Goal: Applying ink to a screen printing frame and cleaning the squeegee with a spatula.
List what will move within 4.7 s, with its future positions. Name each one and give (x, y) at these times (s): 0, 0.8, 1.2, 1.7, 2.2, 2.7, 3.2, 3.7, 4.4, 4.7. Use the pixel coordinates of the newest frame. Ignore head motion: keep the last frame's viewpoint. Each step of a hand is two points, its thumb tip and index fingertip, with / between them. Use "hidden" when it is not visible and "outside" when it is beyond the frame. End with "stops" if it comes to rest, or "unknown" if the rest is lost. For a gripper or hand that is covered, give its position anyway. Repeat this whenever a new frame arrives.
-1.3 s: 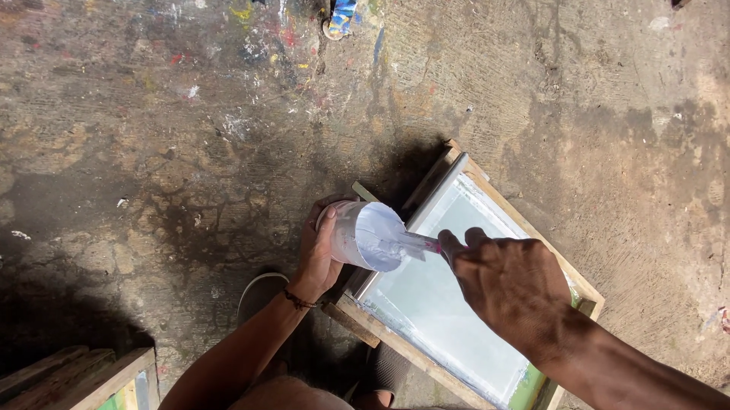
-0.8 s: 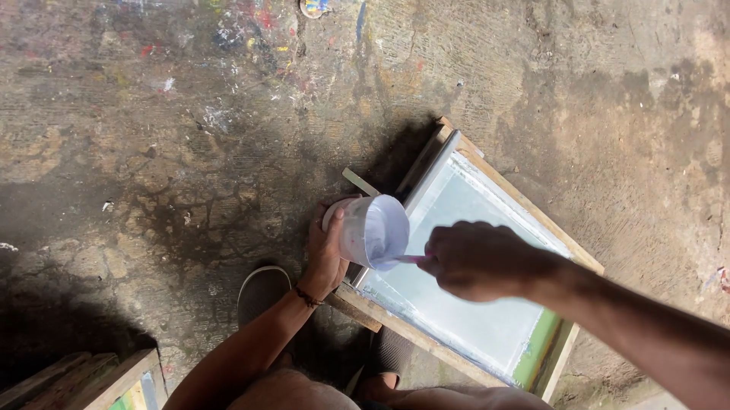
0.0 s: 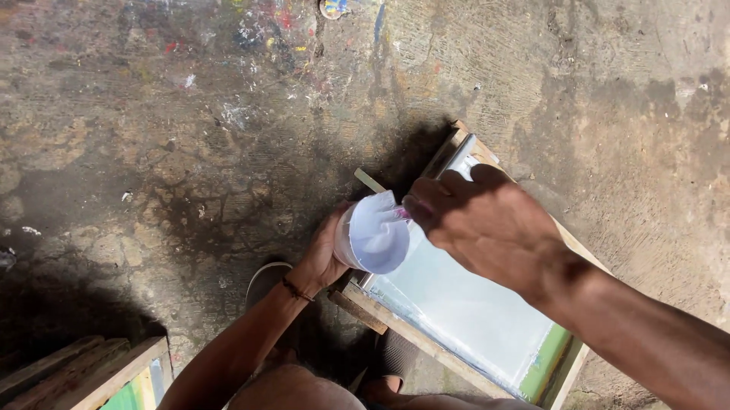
white plastic ink cup: (372, 235) (373, 232) (373, 225) (372, 246) (370, 245) (371, 237) (365, 234) (343, 202) (250, 3) outside
pink-handled spatula: (401, 213) (415, 223) (413, 252) (400, 254) (397, 270) (396, 257) (378, 228) (344, 175) outside outside
left hand: (342, 210)/(370, 206) (340, 204)/(345, 203) (345, 197)/(348, 194) (346, 209)/(375, 205) (346, 218)/(364, 208) (340, 205)/(369, 206) (334, 202)/(366, 204) (353, 252)/(325, 189) (264, 50)/(220, 11) (276, 25)/outside
right hand: (459, 213)/(462, 217) (454, 241)/(473, 241) (435, 267)/(451, 274) (410, 253)/(413, 239) (435, 300)/(444, 302) (421, 291)/(422, 283) (399, 277)/(421, 169) (345, 244)/(377, 155) (429, 250)/(488, 226) (438, 251)/(488, 221)

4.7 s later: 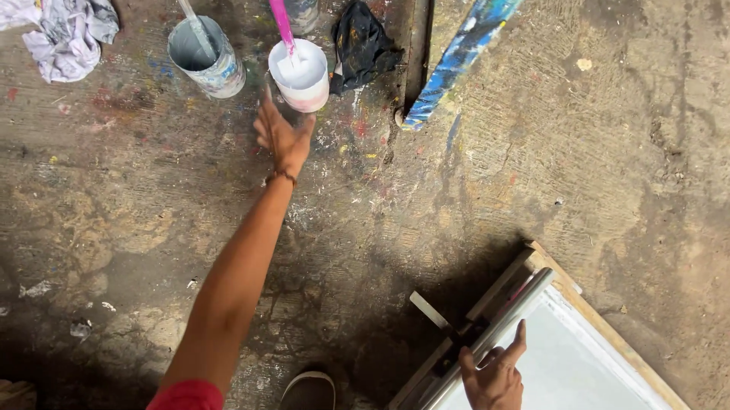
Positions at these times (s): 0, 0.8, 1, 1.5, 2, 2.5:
aluminum squeegee: (487, 344) (665, 380) (668, 396) outside outside outside
left hand: (319, 118)/(268, 83) (321, 347)/(316, 324) (314, 374)/(311, 351) (311, 409)/(310, 395) (416, 343)/(417, 329) (427, 312)/(425, 296)
right hand: (469, 354)/(528, 326) outside outside outside outside outside

